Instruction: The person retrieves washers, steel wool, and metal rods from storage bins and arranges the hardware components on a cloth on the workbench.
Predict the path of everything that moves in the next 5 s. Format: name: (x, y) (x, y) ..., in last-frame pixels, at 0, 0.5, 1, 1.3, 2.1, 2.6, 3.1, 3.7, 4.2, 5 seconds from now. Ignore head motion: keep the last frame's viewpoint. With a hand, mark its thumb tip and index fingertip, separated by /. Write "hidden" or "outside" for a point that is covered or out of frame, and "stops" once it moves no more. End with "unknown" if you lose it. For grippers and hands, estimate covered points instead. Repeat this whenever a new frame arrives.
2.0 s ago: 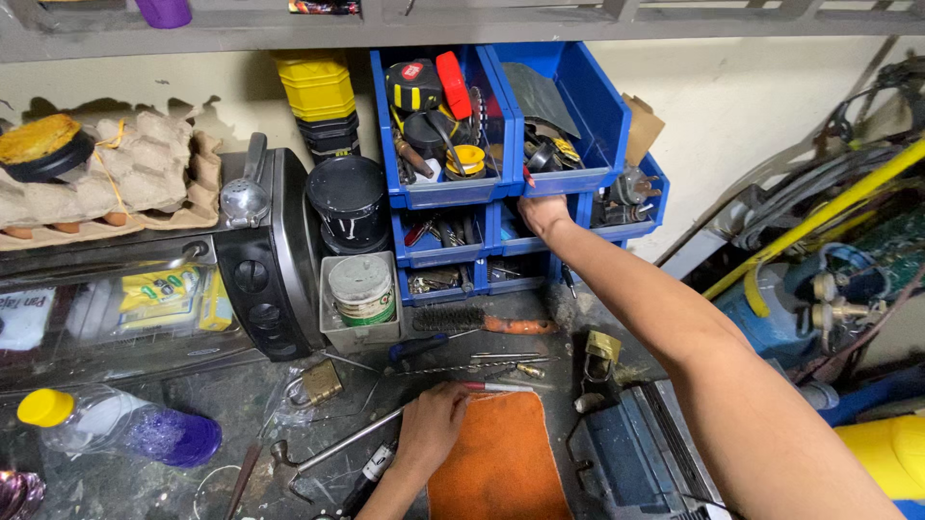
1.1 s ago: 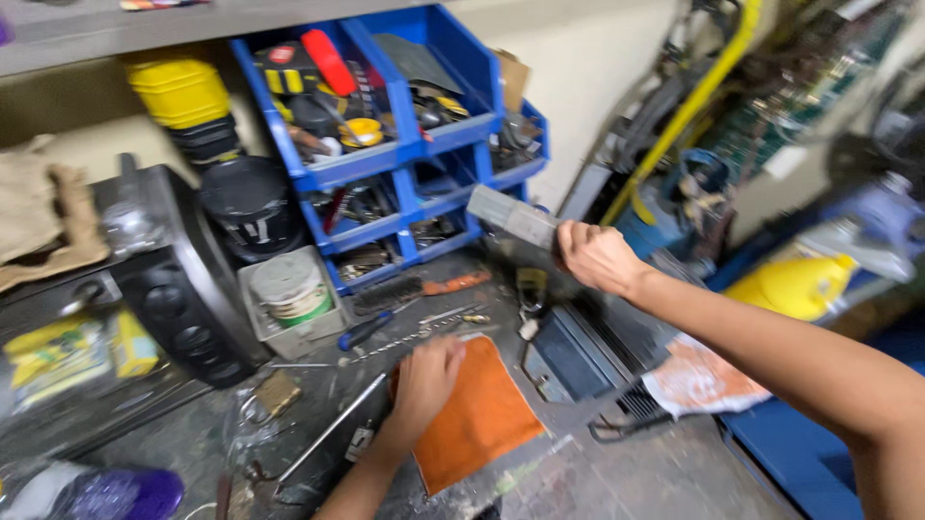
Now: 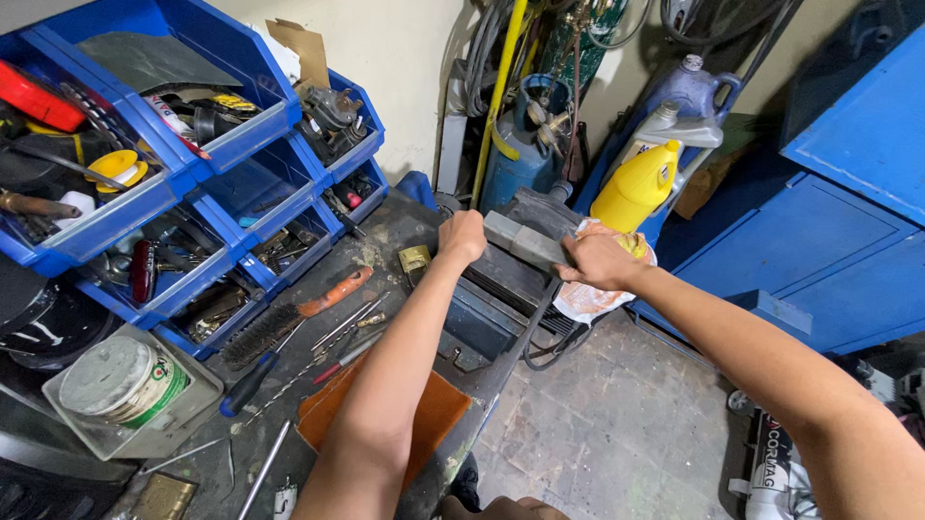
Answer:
gray rectangular sharpening stone: (523, 243) (527, 235) (504, 224) (485, 215) stops
small light-blue piece: (249, 221) (249, 221) (249, 221) (249, 221) (274, 219) (293, 217) hidden hidden (368, 265) (368, 265)
left hand: (475, 231)/(478, 229) (475, 229)/(481, 224) (420, 236)/(416, 227) (333, 260)/(326, 253) (297, 318)/(294, 306) (266, 295)/(248, 278) (249, 217)/(251, 209) (252, 201)/(244, 184) (337, 269)/(338, 250) (335, 323)/(334, 309)
right hand: (557, 270)/(576, 254) (558, 266)/(576, 248) (501, 216)/(516, 202) (348, 219)/(346, 204) (247, 242)/(240, 226) (302, 223)/(294, 211) (402, 319)/(393, 322) (384, 281)/(380, 279) (385, 263)/(385, 254) (207, 230)/(200, 199)

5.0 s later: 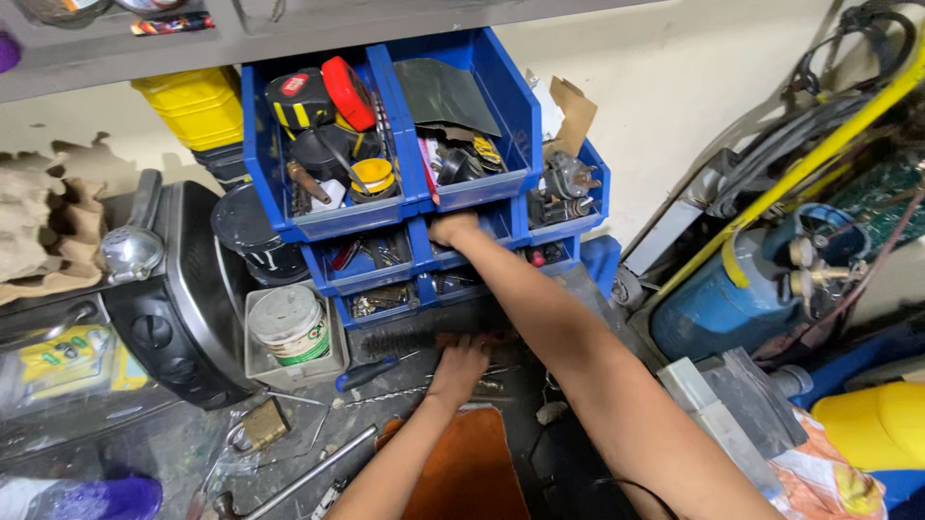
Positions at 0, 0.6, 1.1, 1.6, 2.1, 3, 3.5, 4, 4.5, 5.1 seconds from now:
short metal rod: hidden hidden (529, 324) (524, 398) (525, 411) stops
left hand: (471, 364)/(477, 351) (458, 367)/(468, 355) (460, 248)/(466, 239) (467, 203)/(468, 172) (468, 186)/(461, 164) (487, 229)/(491, 227) (480, 379)/(486, 378) (485, 422)/(485, 433) (465, 461)/(464, 451) (450, 491)/(449, 475)
right hand: (422, 226)/(432, 197) (432, 215)/(429, 198) (531, 356)/(542, 349) (522, 430)/(535, 426) (526, 429)/(532, 428) (518, 424)/(529, 424) (530, 413)/(538, 412) (519, 394)/(531, 390) (437, 238)/(432, 228) (484, 354)/(485, 341)

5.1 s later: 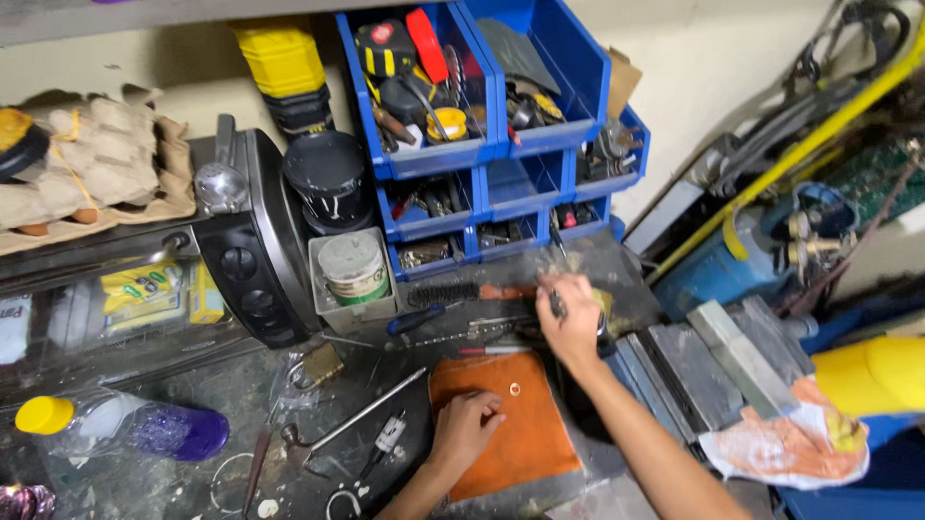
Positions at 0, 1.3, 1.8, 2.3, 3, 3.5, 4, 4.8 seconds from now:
left hand: (502, 418)/(499, 405) (493, 385)/(490, 380) (503, 393)/(500, 385) (528, 409)/(523, 398) (539, 451)/(533, 434) (492, 389)/(490, 381) (504, 362)/(501, 355) (511, 344)/(512, 343)
right hand: (544, 289)/(545, 277) (473, 139)/(477, 134) (532, 191)/(538, 194) (539, 382)/(542, 386) (579, 369)/(582, 359) (521, 208)/(524, 193) (486, 133)/(488, 108) (533, 192)/(527, 177)

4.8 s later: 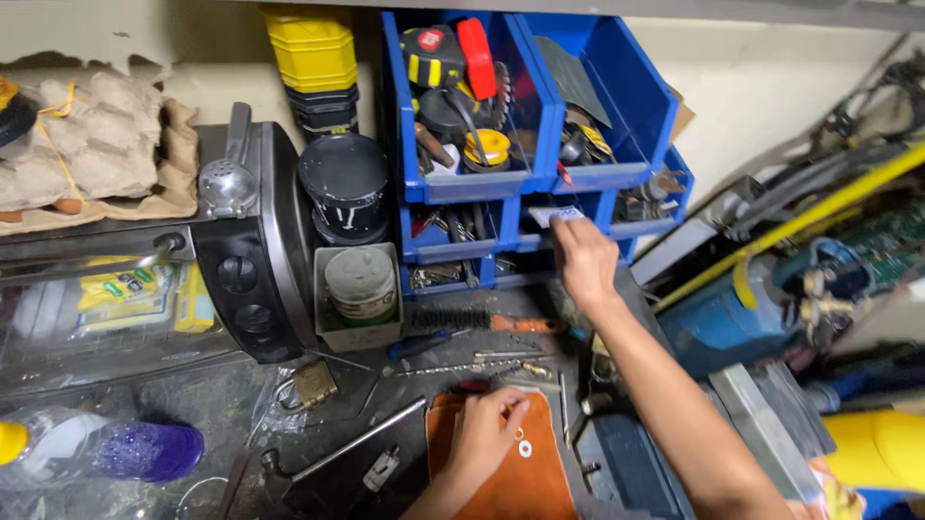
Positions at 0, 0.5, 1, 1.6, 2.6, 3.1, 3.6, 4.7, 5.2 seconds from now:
white card with blue lettering: (555, 215) (589, 392) (578, 425) (571, 474) (524, 400) (501, 419) (472, 415) (480, 214) hidden
left hand: (523, 404)/(523, 401) (539, 388)/(546, 392) (544, 442)/(540, 439) (512, 495)/(535, 478) (505, 470)/(500, 460) (506, 486)/(503, 477) (493, 502)/(494, 490) (469, 487)/(466, 478) (460, 483)/(460, 472)
right hand: (561, 241)/(557, 224) (593, 430)/(593, 413) (585, 469)/(616, 440) (613, 477)/(606, 480) (554, 425)/(545, 429) (530, 445)/(524, 448) (497, 440)/(491, 442) (496, 224)/(502, 228) (482, 229)/(489, 232)

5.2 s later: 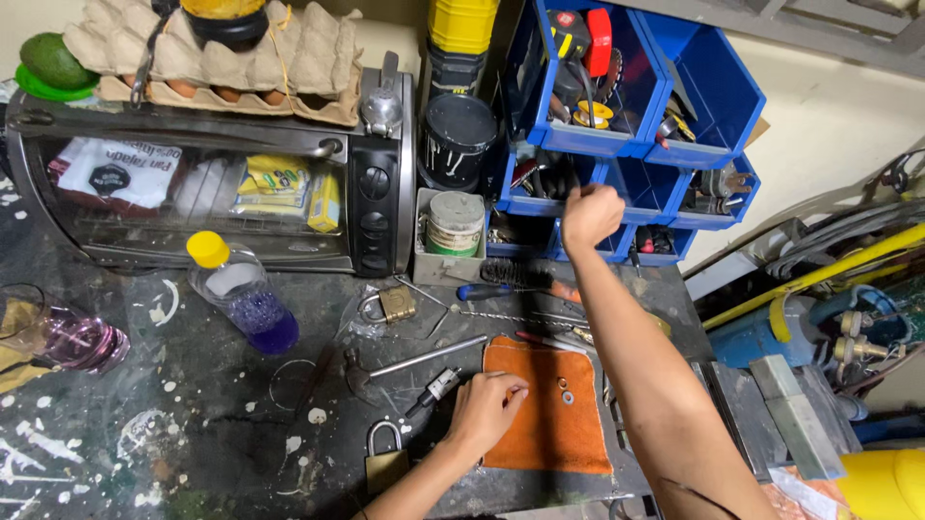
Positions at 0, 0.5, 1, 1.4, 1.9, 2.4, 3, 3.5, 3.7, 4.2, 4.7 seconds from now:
gray steel wool pad: hidden hidden hidden hidden hidden (252, 465) (252, 465) (252, 465) (253, 470) (211, 477) outside
left hand: (524, 393)/(524, 386) (514, 389)/(516, 383) (513, 389)/(516, 383) (526, 405)/(526, 397) (529, 455)/(528, 443) (518, 503)/(508, 495) outside outside (288, 494)/(213, 454) (256, 443)/(232, 436) outside
right hand: (577, 186)/(583, 190) (577, 190)/(580, 180) (618, 246)/(617, 228) (607, 402)/(606, 393) (589, 448)/(600, 439) (595, 511)/(600, 505) outside outside outside outside outside

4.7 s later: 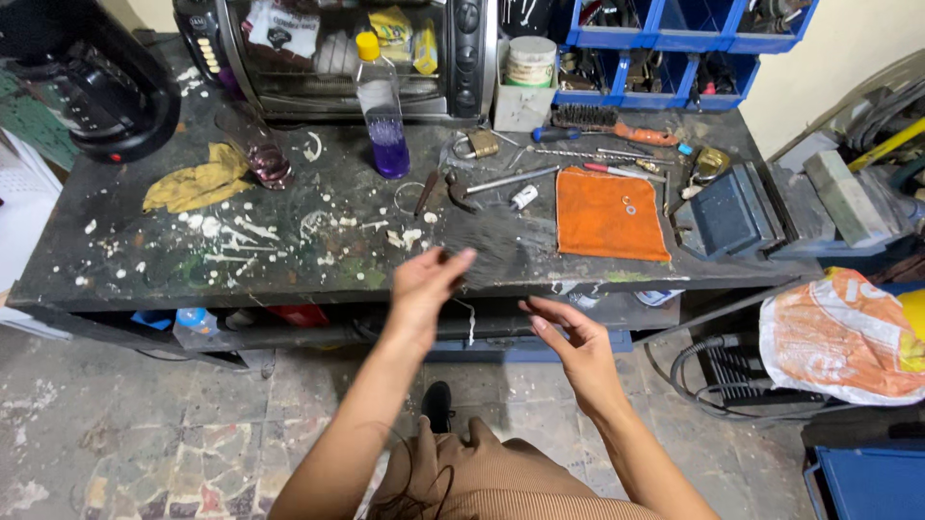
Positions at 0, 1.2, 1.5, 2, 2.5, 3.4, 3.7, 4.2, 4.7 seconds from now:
gray steel wool pad: (484, 243) (717, 277) (720, 201) (725, 69) (694, 15) (662, 53) (654, 62) (647, 54) (640, 46)
left hand: (470, 256)/(470, 249) (602, 304)/(587, 286) (603, 240)/(594, 227) (604, 202)/(597, 192) (616, 202)/(611, 203) (614, 205)/(607, 204) (610, 209)/(604, 207) (612, 218)/(603, 210) (605, 212)/(600, 203)
right hand: (538, 324)/(533, 299) (735, 301)/(724, 293) (736, 219)/(725, 218) (735, 78)/(731, 79) (705, 11)/(720, 7) (654, 31)/(654, 17) (654, 52)/(657, 52) (639, 7)/(638, 4) (641, 47)/(635, 48)

